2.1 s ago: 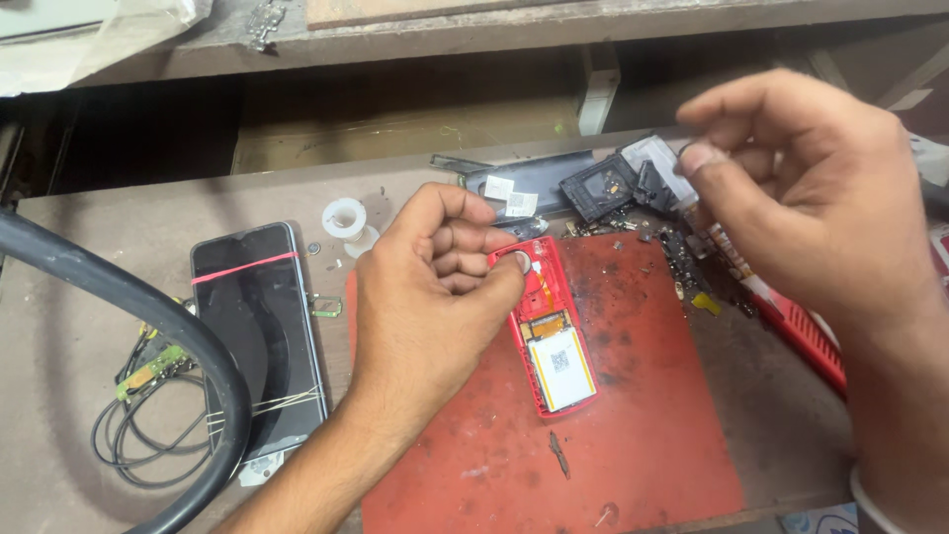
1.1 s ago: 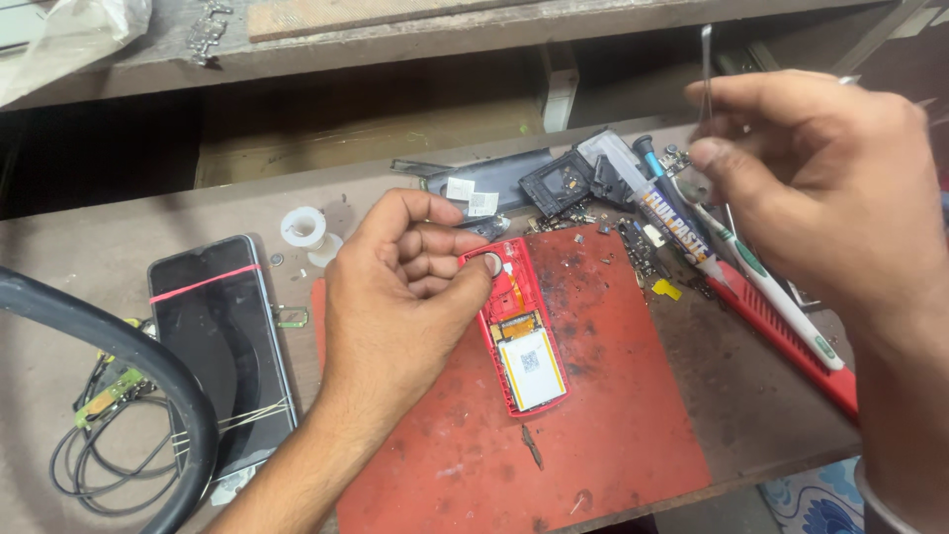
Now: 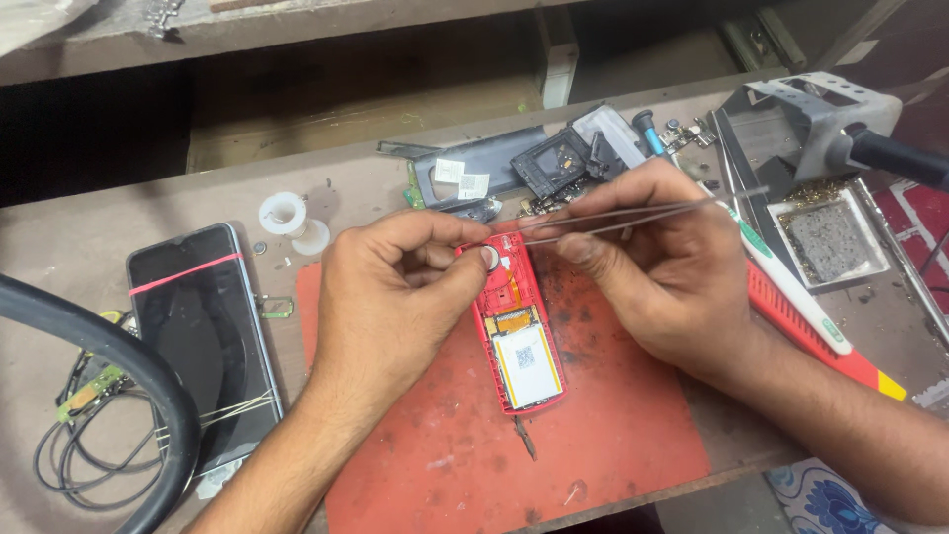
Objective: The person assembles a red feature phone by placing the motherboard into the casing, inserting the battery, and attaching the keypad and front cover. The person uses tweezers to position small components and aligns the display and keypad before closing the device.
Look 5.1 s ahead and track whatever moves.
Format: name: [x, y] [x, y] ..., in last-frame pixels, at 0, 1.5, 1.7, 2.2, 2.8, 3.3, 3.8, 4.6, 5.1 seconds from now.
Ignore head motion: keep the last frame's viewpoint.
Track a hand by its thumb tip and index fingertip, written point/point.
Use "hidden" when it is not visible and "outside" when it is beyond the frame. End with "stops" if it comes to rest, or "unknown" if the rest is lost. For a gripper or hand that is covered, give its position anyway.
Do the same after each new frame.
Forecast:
red feature phone casing with display: [512, 322] [518, 330] [517, 331] [518, 331] [515, 334] [514, 336] [521, 336] stops
metal tweezers: [645, 215] [642, 265] [644, 267] [650, 219] [635, 208] [640, 219] [648, 266] [718, 194] [611, 136]
left hand: [483, 255]/[486, 240] [485, 262]/[491, 246] [486, 264]/[492, 248] [485, 268]/[494, 250] [485, 273]/[495, 256] stops
right hand: [575, 242]/[584, 213] [560, 265]/[581, 258] [559, 267]/[582, 256] [578, 241]/[580, 234] [577, 226]/[581, 230] [574, 239]/[572, 234] [563, 266]/[575, 258] [642, 205]/[624, 199] [577, 172]/[547, 193]

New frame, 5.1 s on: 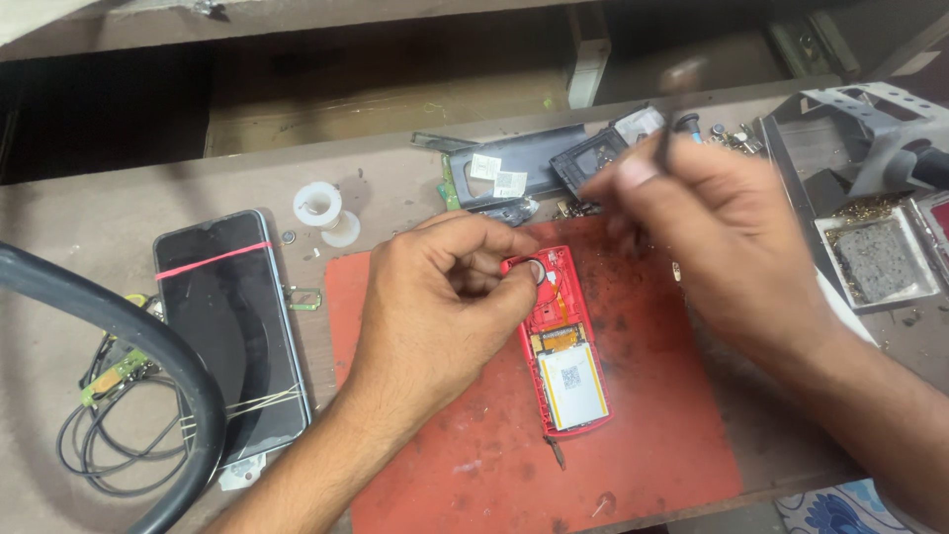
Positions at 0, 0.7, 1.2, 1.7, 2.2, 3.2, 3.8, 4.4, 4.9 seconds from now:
metal tweezers: [667, 133] [674, 189] [679, 205] [680, 212] [671, 236] [669, 293] [667, 294] [683, 253] [688, 249]
right hand: [628, 170]/[591, 190] [620, 237]/[620, 211] [616, 247]/[609, 225] [606, 247]/[605, 228] [601, 253]/[605, 242] [599, 272]/[614, 287] [617, 265]/[613, 276] [610, 262]/[622, 261] [608, 257]/[619, 255]

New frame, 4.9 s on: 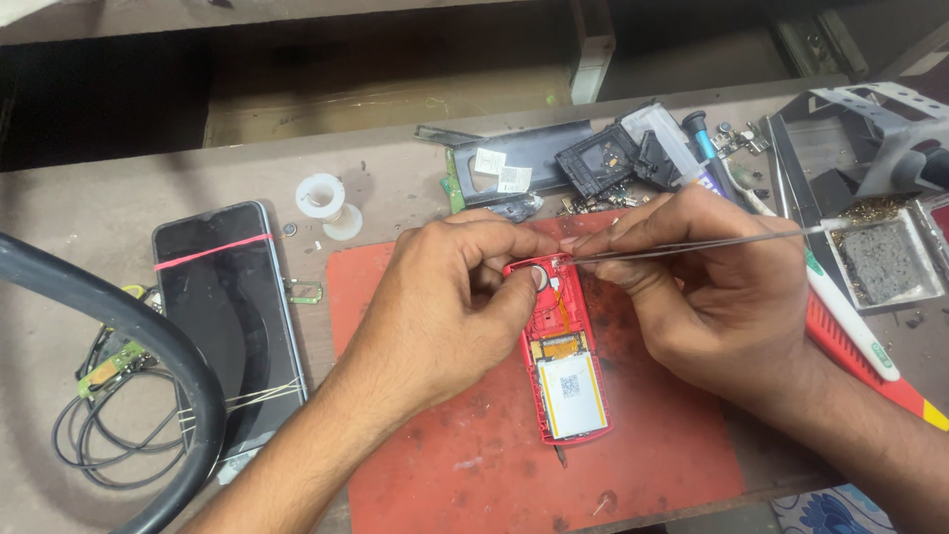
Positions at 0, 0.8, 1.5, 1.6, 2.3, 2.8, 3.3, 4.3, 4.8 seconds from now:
metal tweezers: [694, 245] [694, 243] [698, 240] [716, 217] [696, 259] [695, 272] [780, 194] [757, 51] [702, 158]
flux paste syringe: [697, 175] [697, 175] [697, 175] [697, 175] [697, 175] [697, 175] [697, 175] [697, 175] [704, 224]
left hand: [529, 277]/[550, 256] [529, 277]/[553, 257] [525, 275]/[553, 259] [526, 274]/[551, 256] [529, 277]/[550, 255] [526, 284]/[552, 264] [525, 282]/[538, 277] [504, 268]/[534, 249] [499, 263]/[532, 238]
right hand: [614, 251]/[625, 250] [612, 254]/[625, 251] [615, 261]/[627, 255] [633, 242]/[644, 224] [615, 286]/[621, 260] [614, 292]/[617, 263] [706, 216]/[731, 161] [758, 96]/[750, 72] [680, 181]/[709, 101]

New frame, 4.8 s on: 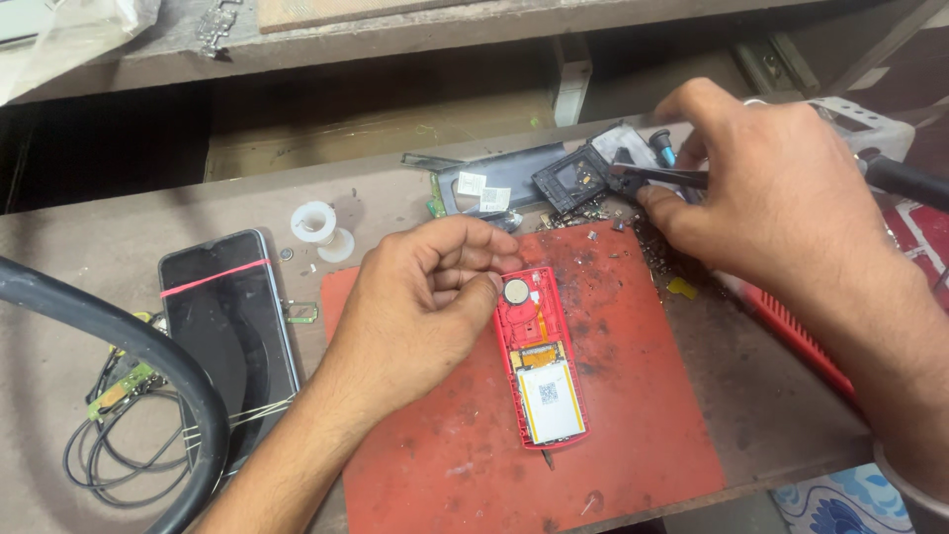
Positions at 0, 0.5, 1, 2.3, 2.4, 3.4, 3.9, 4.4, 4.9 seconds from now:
metal tweezers: [670, 175] [637, 189] [697, 132] [552, 236] [548, 235] [540, 253] [553, 241] [552, 254] [573, 232]
small black plastic cover plate: [626, 174] [633, 166] [640, 159] [532, 297] [532, 297] [528, 305] [531, 302] stops
flux paste syringe: [674, 237] [683, 276] [678, 173] stops
left hand: [484, 279]/[514, 255] [480, 283]/[511, 250] [480, 279]/[510, 252] [476, 283]/[507, 259] [475, 281]/[506, 260] [505, 310]/[513, 270] [507, 302]/[521, 251] [512, 296]/[526, 267] [513, 294]/[526, 254]
right hand: [652, 197]/[673, 123] [640, 201]/[620, 127] [642, 175]/[638, 142] [554, 274]/[531, 256] [555, 275]/[535, 264] [536, 280]/[528, 244] [549, 275]/[546, 259] [545, 281]/[546, 266] [553, 267]/[527, 264]

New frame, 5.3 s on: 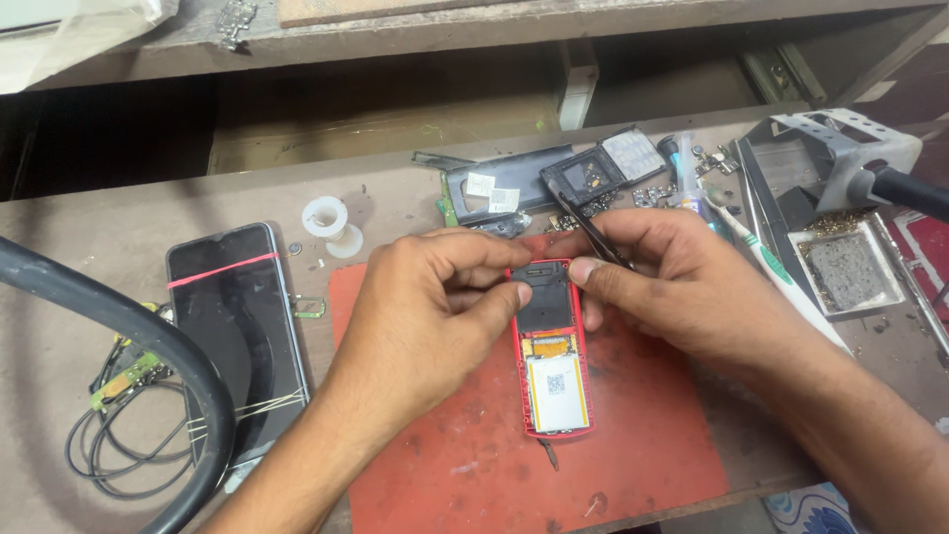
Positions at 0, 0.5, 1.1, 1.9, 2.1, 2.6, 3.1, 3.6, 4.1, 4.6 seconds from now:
red feature phone casing with display: [549, 349] [546, 349] [546, 313] [545, 312] [543, 315] [539, 315] [538, 323] [542, 326] [547, 327] [550, 320]
metal tweezers: [586, 227] [593, 231] [602, 202] [610, 199] [613, 201] [615, 206] [608, 218] [611, 225] [619, 229] [631, 220]
small black plastic cover plate: [543, 297] [541, 297] [543, 264] [545, 263] [543, 264] [548, 265] [544, 266] [547, 276] stops
left hand: [521, 287]/[529, 261] [519, 287]/[521, 268] [536, 300]/[541, 224] [535, 293]/[544, 234] [531, 285]/[534, 238] [533, 260]/[537, 239] [520, 242]/[529, 230] [527, 248]/[538, 226] [535, 259]/[539, 227] [544, 274]/[546, 229]
right hand: [580, 276]/[544, 261] [575, 279]/[540, 255] [584, 243]/[559, 234] [584, 240]/[560, 231] [588, 243]/[561, 233] [587, 251]/[565, 234] [584, 256]/[563, 239] [584, 259]/[558, 242] [578, 272]/[563, 245] [582, 265]/[573, 244]

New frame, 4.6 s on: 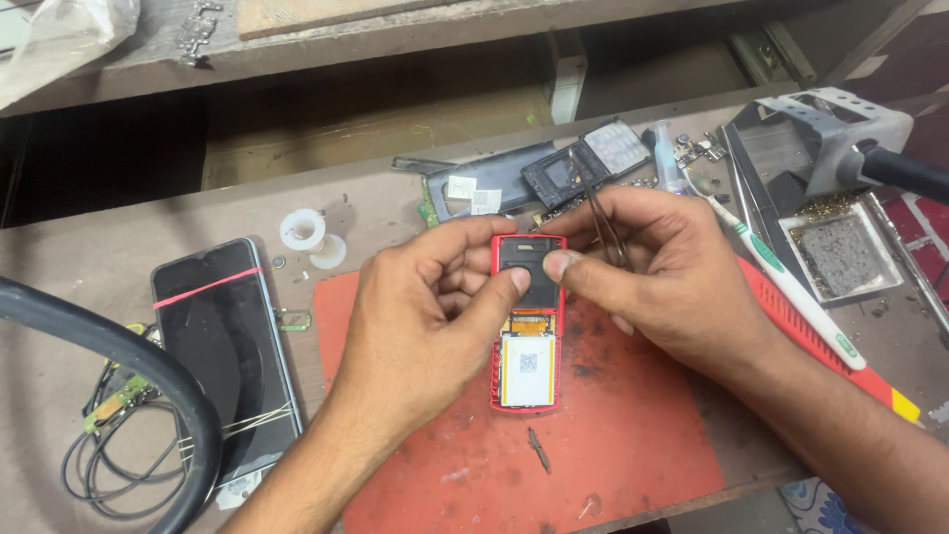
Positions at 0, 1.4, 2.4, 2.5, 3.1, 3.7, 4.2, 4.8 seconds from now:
red feature phone casing with display: [528, 322] [525, 325] [528, 325] [530, 326] [543, 323] [516, 272] [517, 253] [513, 249]
metal tweezers: [602, 218] [560, 250] [559, 242] [559, 241] [555, 223] [584, 219] [643, 178] [630, 169]
small black plastic cover plate: [528, 273] [523, 273] [524, 277] [524, 279] [530, 273] [480, 238] [470, 253] [482, 257]
left hand: [517, 277]/[519, 232] [513, 299]/[519, 246] [512, 277]/[521, 261] [513, 277]/[522, 263] [508, 297]/[526, 265] [476, 268]/[467, 182] [447, 237]/[466, 222] [462, 250]/[480, 225]
right hand: [556, 265]/[548, 245] [542, 302]/[526, 271] [549, 274]/[557, 284] [549, 273]/[575, 287] [553, 265]/[535, 273] [566, 253]/[537, 255] [598, 224]/[591, 202] [633, 205]/[620, 206]

